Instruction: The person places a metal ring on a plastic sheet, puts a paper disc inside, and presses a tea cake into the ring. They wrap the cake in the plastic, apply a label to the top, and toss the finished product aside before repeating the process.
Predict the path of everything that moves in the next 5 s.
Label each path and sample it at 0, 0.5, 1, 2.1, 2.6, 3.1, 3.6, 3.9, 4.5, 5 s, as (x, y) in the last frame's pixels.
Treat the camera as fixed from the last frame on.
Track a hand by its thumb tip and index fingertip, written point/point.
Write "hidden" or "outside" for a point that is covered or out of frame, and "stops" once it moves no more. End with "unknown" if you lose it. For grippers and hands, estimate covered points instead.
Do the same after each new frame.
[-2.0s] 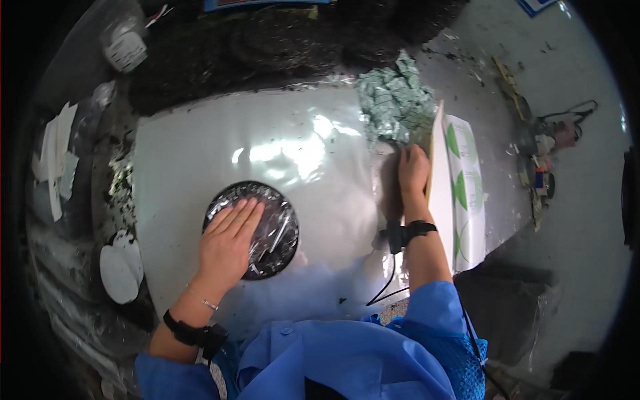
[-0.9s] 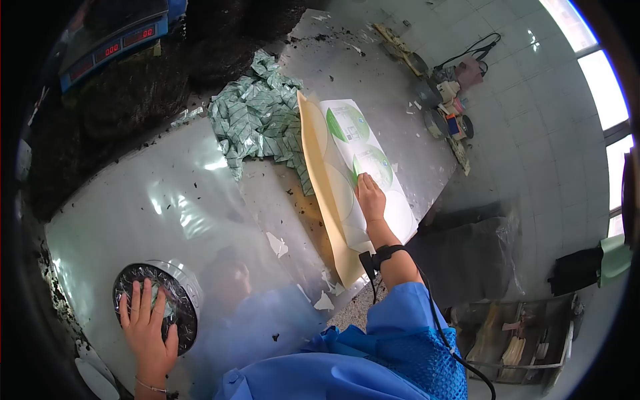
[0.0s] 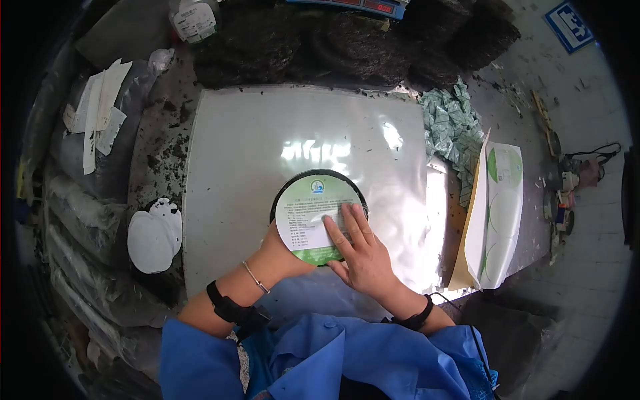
metal ring mold: (319, 214) (319, 214) (412, 302) (460, 260) (323, 210) stops
round green and white label: (319, 219) (308, 221) (340, 251) hidden hidden hidden hidden hidden hidden hidden
clear plastic sheet: hidden hidden hidden (353, 223) (309, 200) stops
round dark cake: hidden hidden hidden hidden hidden (339, 37) (352, 36) (351, 38) (501, 167) (497, 191)
left hand: (333, 247)/(340, 216) (286, 289)/(288, 252) (400, 310)/(424, 277) (346, 219)/(351, 228) (385, 290)/(384, 290) (161, 243)/(157, 242) (149, 249)/(147, 253) (163, 252)/(148, 244) (154, 237)/(153, 237) (155, 246)/(131, 242)
right hand: (330, 264)/(331, 220) (294, 240)/(276, 207) (326, 278)/(314, 248) (423, 297)/(428, 282) (332, 339)/(319, 330) (414, 137)/(409, 125) (347, 73)/(349, 37) (370, 57)/(368, 29) (479, 203)/(507, 175) (475, 236)/(493, 213)

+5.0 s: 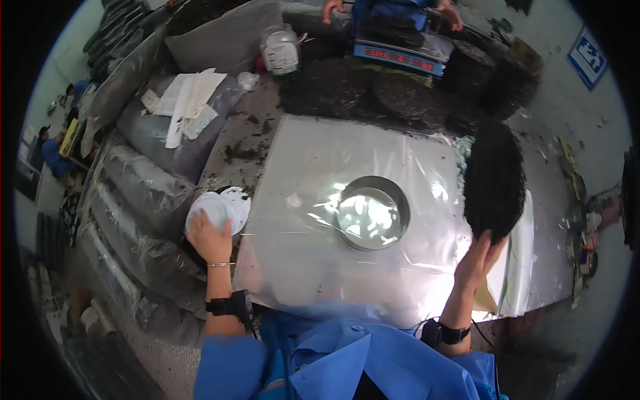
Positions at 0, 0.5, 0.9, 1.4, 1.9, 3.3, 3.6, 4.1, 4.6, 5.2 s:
round dark cake: (494, 182) (472, 188) (490, 198) (392, 194) (373, 213) hidden hidden hidden hidden hidden
left hand: (221, 219)/(201, 208) (201, 227)/(201, 233) (214, 217)/(214, 212) (356, 237)/(346, 200) (359, 237)/(366, 192) (341, 194)/(344, 171) (386, 230)/(401, 201) (379, 229)/(393, 201) (361, 235)/(385, 213) (400, 228)/(387, 202)
right hand: (488, 231)/(503, 215) (481, 232)/(490, 220) (489, 240)/(499, 224) (400, 249)/(402, 222) (376, 231)/(379, 197) (388, 251)/(372, 230) (376, 263)/(371, 235) (385, 233)/(385, 225) (391, 201)/(391, 194) (419, 268)/(441, 270)

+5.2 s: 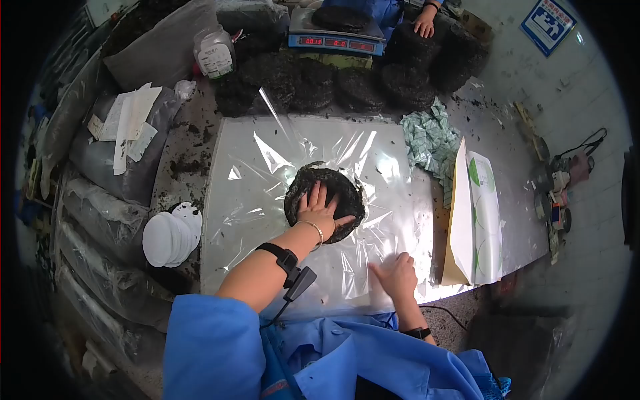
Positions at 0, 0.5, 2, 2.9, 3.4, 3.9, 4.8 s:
small green sachet: hidden hidden hidden hidden hidden (419, 156) (332, 211)
left hand: (352, 218)/(336, 192) (329, 207)/(336, 210) (327, 203)/(331, 177) (316, 212)/(334, 195) (325, 222)/(339, 203) (332, 218)/(338, 204) (322, 219)/(339, 192)
right hand: (380, 254)/(404, 252) (342, 280)/(336, 260) (323, 224)/(323, 212) (378, 211)/(381, 184) (347, 214)/(353, 193) (419, 162)/(416, 149) (495, 207)/(493, 186)

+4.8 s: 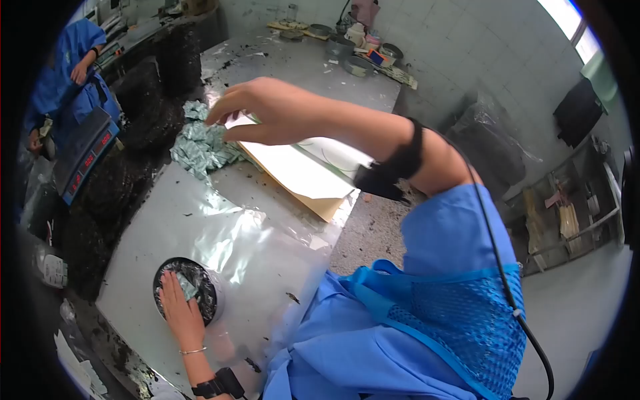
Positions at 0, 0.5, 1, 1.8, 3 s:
metal ring mold: (188, 292) (188, 292) (188, 292) (188, 292) (343, 291)
round green and white label: (266, 112) (266, 112) (268, 111) (182, 297) (201, 291)
left hand: (190, 299)/(173, 272) (191, 297)/(171, 276) (190, 298)/(177, 280) (219, 307)/(193, 285) (181, 308)/(188, 284)
right hand: (230, 157)/(214, 144) (270, 123)/(266, 116) (263, 118)/(266, 121) (211, 312)/(181, 292) (324, 335)/(322, 338)

